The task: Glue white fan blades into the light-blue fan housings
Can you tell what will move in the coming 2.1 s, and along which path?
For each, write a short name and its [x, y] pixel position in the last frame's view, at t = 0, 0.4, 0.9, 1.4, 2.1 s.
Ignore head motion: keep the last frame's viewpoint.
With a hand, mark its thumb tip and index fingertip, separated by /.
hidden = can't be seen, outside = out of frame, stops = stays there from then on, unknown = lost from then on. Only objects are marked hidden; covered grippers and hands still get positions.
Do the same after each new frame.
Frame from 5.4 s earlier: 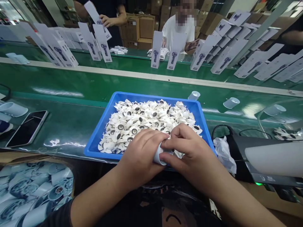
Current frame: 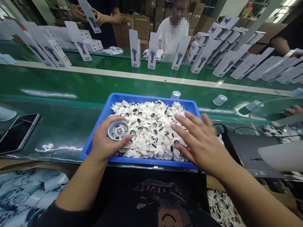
light-blue fan housing: [118, 130] [117, 130] [120, 135] [150, 150] [156, 113]
white fan blade: hidden hidden [175, 125] [155, 150] [160, 111]
left hand: [133, 134]/[125, 120] [128, 135]/[119, 120] [130, 139]/[122, 120] [153, 152]/[154, 140] [162, 120]/[166, 100]
right hand: [173, 145]/[168, 127] [177, 130]/[175, 132] [173, 129]/[173, 127] [153, 152]/[146, 147] [200, 167]/[192, 151]

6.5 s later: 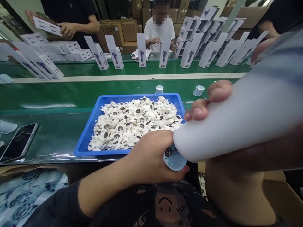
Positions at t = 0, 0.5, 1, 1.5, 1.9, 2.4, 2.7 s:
light-blue fan housing: [175, 158] [157, 145] [114, 123] [111, 122] [119, 130] [129, 140] [129, 133]
white glue bottle: [241, 117] [243, 116] [222, 119] stops
white fan blade: hidden hidden hidden hidden [141, 119] [135, 135] [128, 134]
left hand: [183, 165]/[180, 154] [164, 154]/[164, 129] [126, 123]/[119, 115] [123, 126]/[108, 114] [125, 135]/[119, 115] [133, 137]/[134, 126] [139, 138]/[132, 124]

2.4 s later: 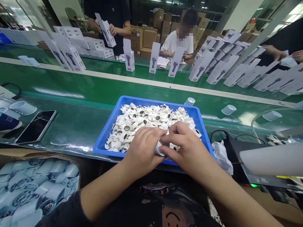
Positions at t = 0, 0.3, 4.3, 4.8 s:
light-blue fan housing: [160, 148] [156, 141] [193, 102] [193, 102]
light-blue fan housing: hidden hidden [212, 172] [189, 156]
white glue bottle: [274, 160] [274, 160] [288, 152] [281, 152]
white fan blade: [166, 144] [157, 141] hidden hidden
left hand: [162, 146]/[167, 135] [167, 147]/[162, 132] [223, 177]/[224, 165] [192, 170]/[196, 148]
right hand: [161, 144]/[157, 143] [168, 154]/[163, 155] unknown

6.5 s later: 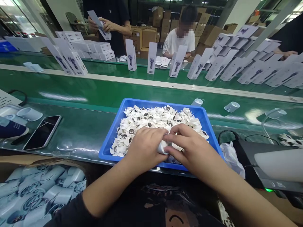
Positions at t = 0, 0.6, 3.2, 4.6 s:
light-blue fan housing: [163, 147] [163, 143] [182, 102] [182, 102]
light-blue fan housing: hidden hidden [202, 175] [144, 133]
white glue bottle: [281, 165] hidden outside [297, 164]
left hand: [167, 146]/[166, 137] [174, 146]/[170, 132] [217, 201]/[216, 168] [155, 135]/[148, 126]
right hand: [169, 145]/[163, 141] [180, 175]/[171, 151] unknown

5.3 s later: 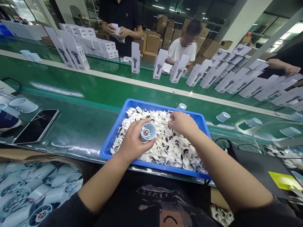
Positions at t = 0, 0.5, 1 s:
light-blue fan housing: [148, 132] [161, 147] [164, 154]
white fan blade: hidden [179, 143] [179, 151]
left hand: [151, 137]/[150, 122] [164, 156]/[164, 138] [165, 159]/[170, 143]
right hand: [165, 122]/[168, 120] [182, 146]/[176, 146] [182, 156]/[177, 148]

